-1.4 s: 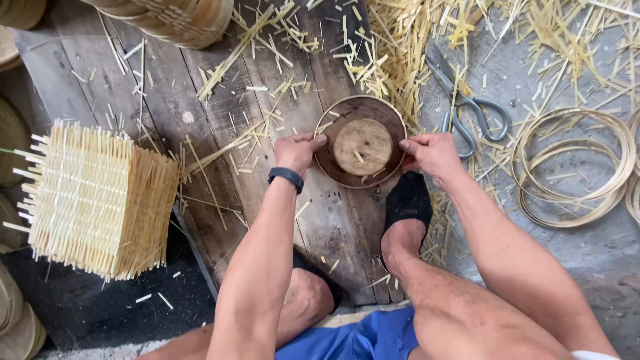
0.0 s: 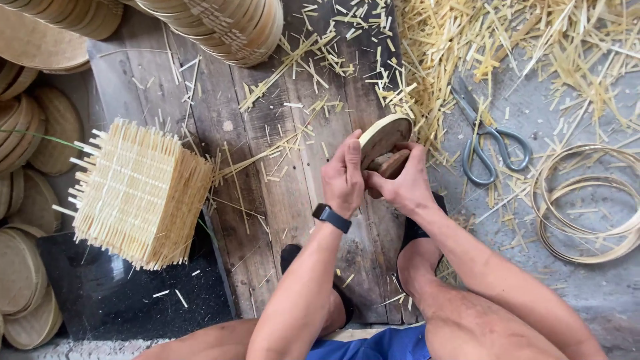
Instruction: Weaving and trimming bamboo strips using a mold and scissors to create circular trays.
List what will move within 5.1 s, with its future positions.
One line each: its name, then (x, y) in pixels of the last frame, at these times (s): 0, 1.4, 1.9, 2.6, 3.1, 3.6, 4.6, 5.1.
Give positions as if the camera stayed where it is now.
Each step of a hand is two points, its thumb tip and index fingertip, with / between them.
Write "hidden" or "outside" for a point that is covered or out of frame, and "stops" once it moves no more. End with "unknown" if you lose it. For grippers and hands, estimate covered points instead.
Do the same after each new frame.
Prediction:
round wooden mold with knob: (386, 153) (380, 167) (390, 171) (370, 164) (330, 164) (325, 201) hidden hidden
round woven bamboo tray: (376, 132) outside hidden hidden hidden hidden hidden hidden
woven bamboo mat: (125, 190) (125, 190) (125, 190) (125, 190) (122, 185) (289, 150) (349, 156) (353, 159)
left hand: (361, 149)/(357, 134) (204, 29)/(229, 15) unknown
right hand: (366, 178)/(404, 147) (411, 172)/(406, 156) (443, 165)/(428, 163) (406, 171)/(399, 169) (364, 188)/(363, 195) (410, 143)/(385, 159) (390, 164)/(394, 156) (455, 162)/(468, 156)

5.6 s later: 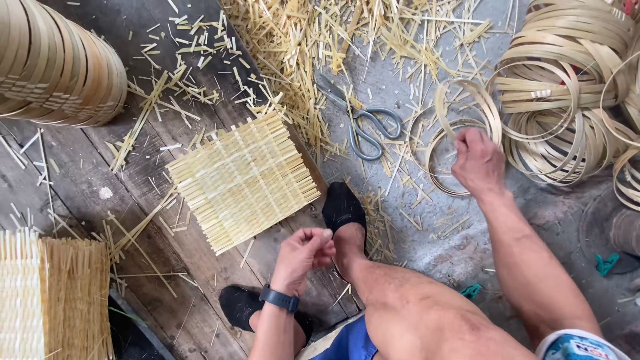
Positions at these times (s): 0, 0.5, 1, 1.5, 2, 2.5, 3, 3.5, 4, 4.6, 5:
thin bamboo ring: (468, 118) (452, 120) (311, 191) (309, 221) (298, 197) (292, 188) (269, 159) (291, 164) (305, 195) (287, 170) (280, 150)
left hand: (320, 229)/(322, 233) (301, 221)/(299, 219) (236, 179)/(260, 177) (183, 177)/(230, 221) (206, 190)/(228, 212) (185, 196)/(205, 208) (157, 195)/(183, 208) (182, 221)/(219, 232) (218, 176)/(223, 204) (193, 174)/(209, 197) (186, 195)/(217, 210)
right hand: (456, 143)/(458, 140) (441, 148)/(441, 144) (324, 177)/(321, 141) (233, 212)/(220, 211) (241, 156)/(257, 165) (294, 132)/(299, 162) (324, 114)/(315, 151) (328, 125)/(318, 149) (297, 135)/(325, 163) (306, 114)/(328, 146) (319, 102)/(324, 139)

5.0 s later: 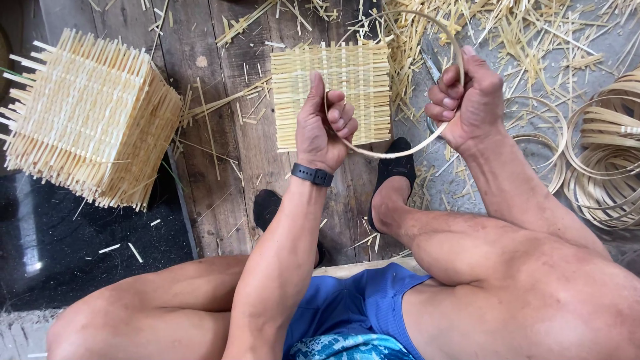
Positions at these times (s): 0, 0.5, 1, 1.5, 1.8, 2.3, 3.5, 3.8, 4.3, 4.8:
woven bamboo mat: (331, 96) (331, 96) (331, 96) (331, 96) (331, 96) (331, 96) (339, 97) (341, 89) (336, 91) (346, 103)
thin bamboo ring: (394, 85) (390, 105) (364, 89) (330, 99) (331, 98) (335, 106) (342, 112) stops
left hand: (309, 78)/(332, 102) (319, 71)/(333, 100) (289, 63)/(311, 75) (288, 102)/(285, 91) (293, 103)/(284, 93) (295, 110)/(288, 104) (339, 65)/(338, 65) (338, 62)/(338, 65) (334, 68)/(333, 75) (346, 83)/(338, 70)
right hand: (470, 47)/(457, 81) (456, 56)/(454, 90) (424, 79)/(416, 74) (369, 96)/(373, 90) (369, 94)/(374, 88) (375, 97)/(379, 92) (336, 156)/(338, 166) (345, 135)/(351, 147) (345, 74)/(355, 88) (517, 66)/(526, 80)

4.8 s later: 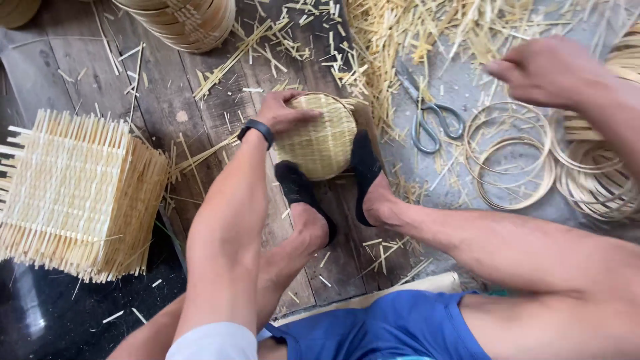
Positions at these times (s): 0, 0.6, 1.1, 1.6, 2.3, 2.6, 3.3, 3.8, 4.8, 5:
round wooden mold with knob: hidden (329, 131) (340, 145) (335, 128) (341, 131) (343, 133) (336, 131) (340, 131) (348, 130) (346, 130)
woven bamboo mat: (318, 136) (355, 117) (357, 119) (333, 90) (342, 91) (315, 110) (295, 137) (303, 117) (326, 94) (334, 88)
thin bamboo ring: (317, 136) (327, 133) (338, 147) (334, 129) (339, 131) (342, 133) (335, 131) (339, 131) (348, 130) (346, 130)
large metal scissors: (424, 106) (415, 112) (422, 139) (393, 135) (399, 119) (395, 115) (396, 114) (391, 113) (391, 108) (405, 114)
left hand: (317, 109)/(309, 95) (337, 161)/(340, 121) (343, 167)/(353, 121) (353, 150)/(329, 103) (359, 151)/(337, 106) (356, 156)/(345, 107) (360, 147)/(330, 107) (364, 151)/(337, 110) (356, 157)/(348, 108) (349, 161)/(354, 110)
right hand: (486, 66)/(499, 75) (418, 146)/(434, 121) (407, 162)/(419, 163) (379, 157)/(389, 172) (412, 130)/(423, 125) (399, 127)/(417, 115) (405, 130)/(421, 109) (400, 125)/(417, 113) (404, 117)/(419, 105) (415, 121)/(428, 118)

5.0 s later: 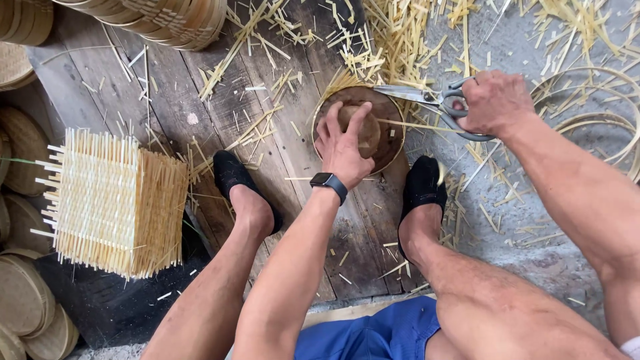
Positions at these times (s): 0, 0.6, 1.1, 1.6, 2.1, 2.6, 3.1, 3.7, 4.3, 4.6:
round wooden mold with knob: (359, 130) (359, 132) (357, 133) (373, 133) (373, 129) (369, 140) (364, 127) (372, 142) (464, 105) (465, 106)
woven bamboo mat: (342, 83) hidden hidden hidden hidden hidden hidden hidden (326, 142) (325, 141)
thin bamboo ring: (359, 130) (358, 133) (356, 134) (373, 132) (375, 129) (371, 140) (365, 128) (363, 132) (326, 142) (325, 141)
large metal scissors: (440, 101) (420, 96) (478, 68) (478, 74) stops
left hand: (364, 164)/(368, 107) (376, 153)/(357, 101) (374, 140)/(350, 95) (382, 88)/(373, 83) (326, 96)/(325, 108) (332, 141)/(330, 142) (356, 163)/(361, 160) (332, 137)/(337, 123) (267, 127)/(286, 123) (357, 154)/(330, 132)
right hand: (454, 108)/(474, 101) (434, 109)/(463, 94) (459, 99)/(504, 89) (408, 124)/(412, 122) (412, 134)/(418, 132) (410, 139)/(414, 138) (398, 147)/(396, 150) (364, 167)/(393, 115) (441, 118)/(482, 72) (443, 119)/(481, 75)

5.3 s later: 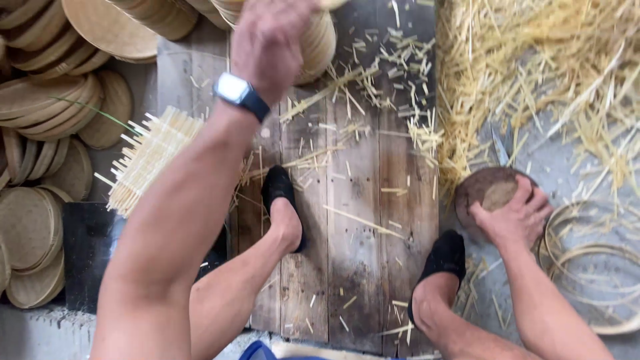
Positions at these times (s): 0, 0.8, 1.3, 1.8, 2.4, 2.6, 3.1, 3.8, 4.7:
round wooden mold with knob: (496, 202) (503, 197) (506, 194) (481, 205) stops
woven bamboo mat: (315, 4) outside outside outside outside (197, 3) (113, 74) (71, 79) hidden
thin bamboo ring: (315, 5) outside outside outside outside (198, 3) (115, 76) (72, 80) hidden
tall stack of round bamboo trays: (305, 42) (305, 42) (305, 42) (305, 42) (266, 16) (223, 36) (158, 92) (133, 94) (156, 91)
left hand: (287, 20)/(310, 12) (237, 1)/outside (282, 83)/(297, 65) (318, 129)/(263, 99) (310, 88)/(249, 84) (280, 97)/(222, 104) (234, 105)/(195, 142) (215, 100)/(184, 137) (233, 86)/(201, 95)
right hand: (475, 206)/(521, 176) (483, 203)/(530, 170) (485, 200)/(532, 165) (442, 154)/(453, 137) (323, 22)/(322, 38) (272, 43)/(275, 54) (210, 58)/(211, 74) (292, 101)/(289, 93) (481, 150)/(479, 125)

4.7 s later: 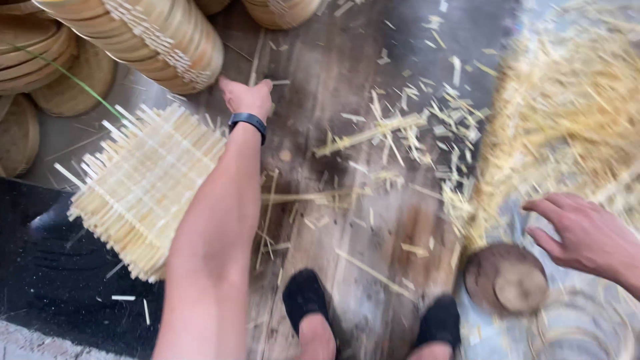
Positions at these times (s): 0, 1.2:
round wooden mold with knob: (507, 280) (392, 243)
left hand: (266, 77)/(222, 74) (345, 217)/(341, 200)
right hand: (524, 228)/(526, 202) (425, 254)/(422, 242)

